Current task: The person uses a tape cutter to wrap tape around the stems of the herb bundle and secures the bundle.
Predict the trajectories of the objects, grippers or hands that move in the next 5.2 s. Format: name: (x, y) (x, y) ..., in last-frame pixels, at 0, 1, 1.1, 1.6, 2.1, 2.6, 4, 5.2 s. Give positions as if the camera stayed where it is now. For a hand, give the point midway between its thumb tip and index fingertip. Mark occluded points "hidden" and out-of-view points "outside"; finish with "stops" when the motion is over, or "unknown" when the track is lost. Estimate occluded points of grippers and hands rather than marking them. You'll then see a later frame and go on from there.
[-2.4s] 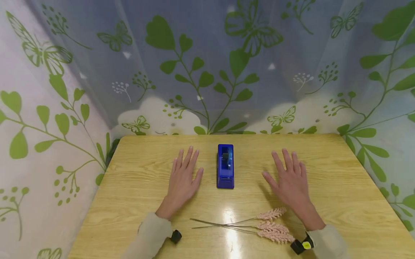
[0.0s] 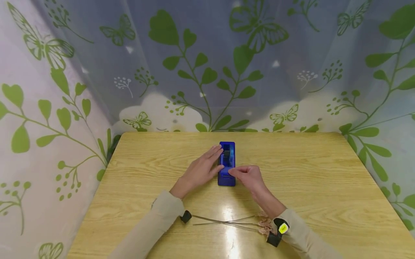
left hand: (222, 156) (222, 156) (223, 156) (223, 156) (222, 156) (222, 156) (220, 212) (224, 215)
right hand: (228, 169) (228, 169) (228, 171) (229, 179) (231, 189) (229, 201) (226, 206) (226, 206)

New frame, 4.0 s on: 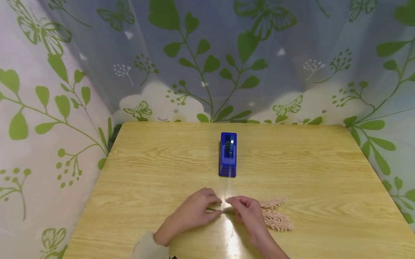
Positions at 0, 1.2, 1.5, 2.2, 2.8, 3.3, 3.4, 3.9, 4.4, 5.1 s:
pink dried herb bundle: (267, 214) (268, 212) (268, 208) (266, 199) (266, 197) (265, 192) (265, 191) (267, 191) stops
left hand: (221, 204) (224, 206) (224, 202) (226, 198) stops

